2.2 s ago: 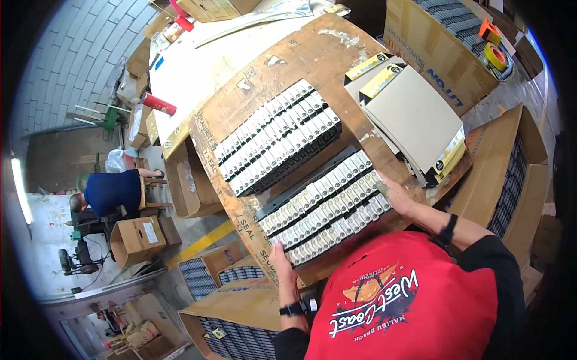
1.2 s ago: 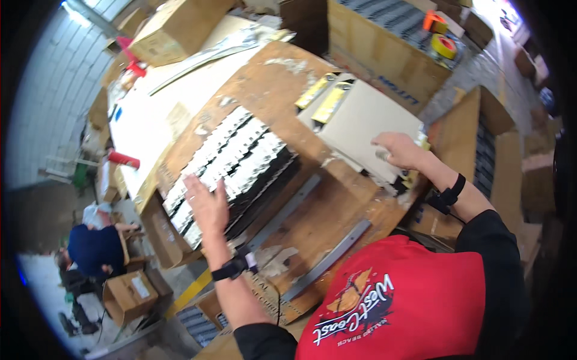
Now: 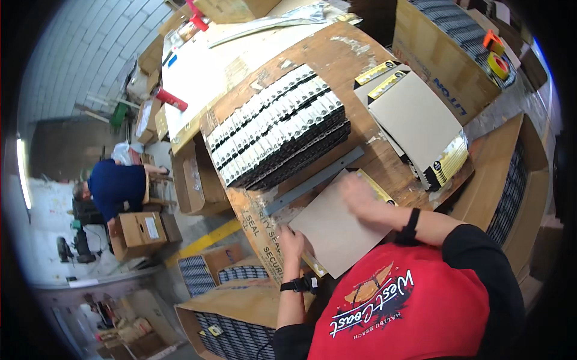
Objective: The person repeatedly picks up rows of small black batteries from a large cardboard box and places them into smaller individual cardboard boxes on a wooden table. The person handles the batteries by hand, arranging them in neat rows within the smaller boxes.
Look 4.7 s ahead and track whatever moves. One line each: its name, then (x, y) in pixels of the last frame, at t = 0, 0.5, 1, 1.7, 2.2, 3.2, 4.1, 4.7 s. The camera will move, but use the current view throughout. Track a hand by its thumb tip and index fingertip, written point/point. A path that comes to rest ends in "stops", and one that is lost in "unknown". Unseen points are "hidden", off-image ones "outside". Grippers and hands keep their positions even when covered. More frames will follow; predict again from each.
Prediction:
flat cardboard box blank: (341, 222) (351, 216) (352, 215) (348, 212) (334, 209) (329, 199) (318, 223) (318, 223)
yellow and black battery pack: (215, 330) (215, 330) (215, 330) (215, 330) (215, 330) (215, 330) (212, 323) (259, 340)
left hand: (295, 229)/(290, 227) (301, 222)/(299, 212) (304, 216)/(305, 209) (300, 213)/(300, 203) (323, 252)/(324, 241) (343, 255)/(338, 246) (287, 353)/(272, 350) (296, 357)/(269, 352)
right hand: (351, 205)/(344, 190) (376, 174)/(367, 166) (370, 173)/(368, 169) (355, 171)/(354, 167) (358, 167)/(349, 159) (387, 197)/(384, 192) (223, 324)/(211, 319) (265, 344)/(259, 330)

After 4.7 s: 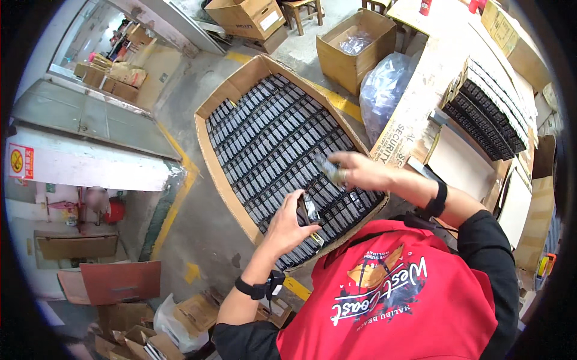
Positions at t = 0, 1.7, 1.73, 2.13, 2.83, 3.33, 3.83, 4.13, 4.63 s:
row of black battery packs: hidden (283, 221) (281, 212) (274, 193) (278, 192) (281, 187) (284, 173) (398, 123) (456, 146)
left hand: (318, 226)/(302, 192) (275, 227)/(258, 218) (271, 219)/(256, 212) (272, 196)/(264, 207) (281, 201)/(271, 210) (276, 199)/(268, 210) (269, 192)/(259, 193) (369, 145)/(352, 130) (430, 138)/(425, 138)
right hand: (330, 177)/(328, 162) (309, 211)/(329, 201) (305, 202)/(325, 193) (293, 179)/(306, 167) (229, 109)/(239, 100) (247, 93)/(258, 87) (309, 173)/(316, 156) (421, 141)/(435, 117) (464, 154)/(459, 158)

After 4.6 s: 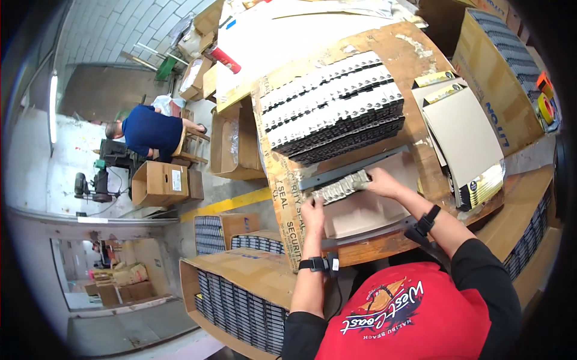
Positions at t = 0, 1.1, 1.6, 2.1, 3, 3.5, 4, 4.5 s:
row of black battery packs: (342, 187) (330, 191) (335, 187) stops
row of black battery packs: hidden hidden hidden (503, 269) (494, 272) (499, 272) (513, 286) (525, 225)
left hand: (321, 199)/(320, 201) (366, 192)/(372, 186) (371, 190)/(379, 173) (510, 261)/(515, 257) (493, 270)/(490, 265) (491, 276)/(490, 269) (513, 276)/(519, 261) (509, 210)/(501, 196)
right hand: (355, 185)/(360, 184) (410, 181)/(412, 178) (423, 195)/(426, 190) (506, 285)/(506, 282) (492, 282)/(489, 282) (500, 284)/(497, 283) (516, 297)/(520, 291) (536, 243)/(544, 230)

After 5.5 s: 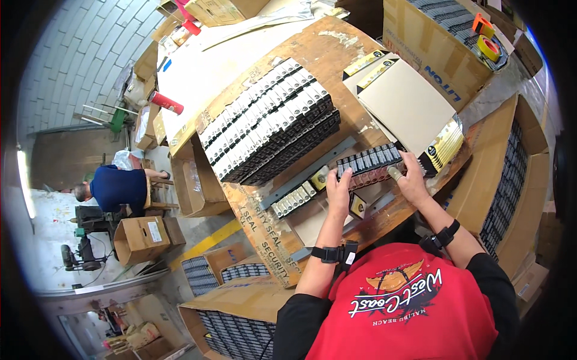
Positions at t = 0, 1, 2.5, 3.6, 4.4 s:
row of black battery packs: (370, 162) (321, 211) (311, 214) stops
yellow and black battery pack: (358, 206) (358, 206) (358, 206) (347, 193) (323, 204)
left hand: (349, 169)/(347, 166) (302, 228)/(302, 223) (273, 205)/(263, 204) (280, 217)/(280, 214) (292, 217)/(288, 216)
right hand: (394, 169)/(398, 152) (339, 202)/(339, 198) (305, 177)/(329, 179) (361, 198)/(363, 171) (330, 192)/(344, 183)

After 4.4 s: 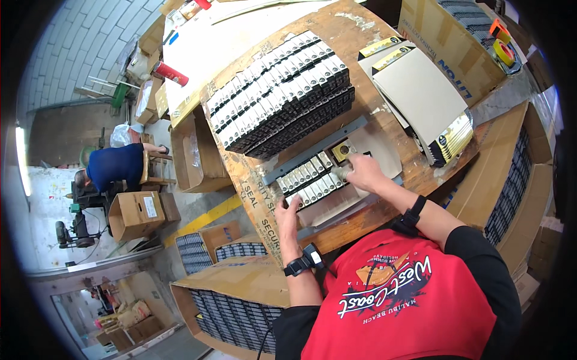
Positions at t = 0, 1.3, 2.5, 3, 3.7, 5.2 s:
row of black battery packs: hidden hidden (551, 158) (529, 133) (527, 134) (351, 141)
yellow and black battery pack: (342, 151) (365, 164) (553, 202) hidden hidden hidden
left hand: (296, 194)/(291, 193) (264, 203)/(271, 200) (509, 178)/(507, 176) (512, 129)/(505, 117) (515, 117)/(512, 107) (332, 151)/(322, 146)
right hand: (338, 170)/(352, 163) (367, 168)/(363, 150) (519, 192)/(515, 181) (523, 143)/(520, 148) (521, 148)/(523, 147) (369, 128)/(376, 125)

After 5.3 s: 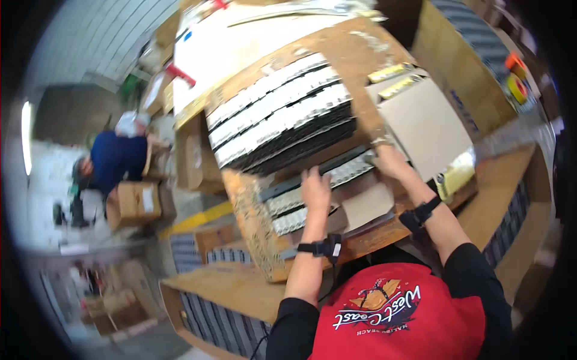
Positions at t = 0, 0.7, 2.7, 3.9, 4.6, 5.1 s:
row of black battery packs: hidden (177, 319) (181, 301) (170, 312) (320, 247) (365, 195)
left hand: (329, 177)/(319, 169) (206, 331)/(206, 324) (190, 305)/(191, 307) (179, 319)/(175, 323) (305, 260)/(288, 241) (341, 208)/(336, 215)
right hand: (371, 157)/(377, 151) (278, 240)/(271, 236) (193, 283)/(184, 281) (177, 297)/(168, 285) (365, 236)/(360, 207) (395, 186)/(399, 180)

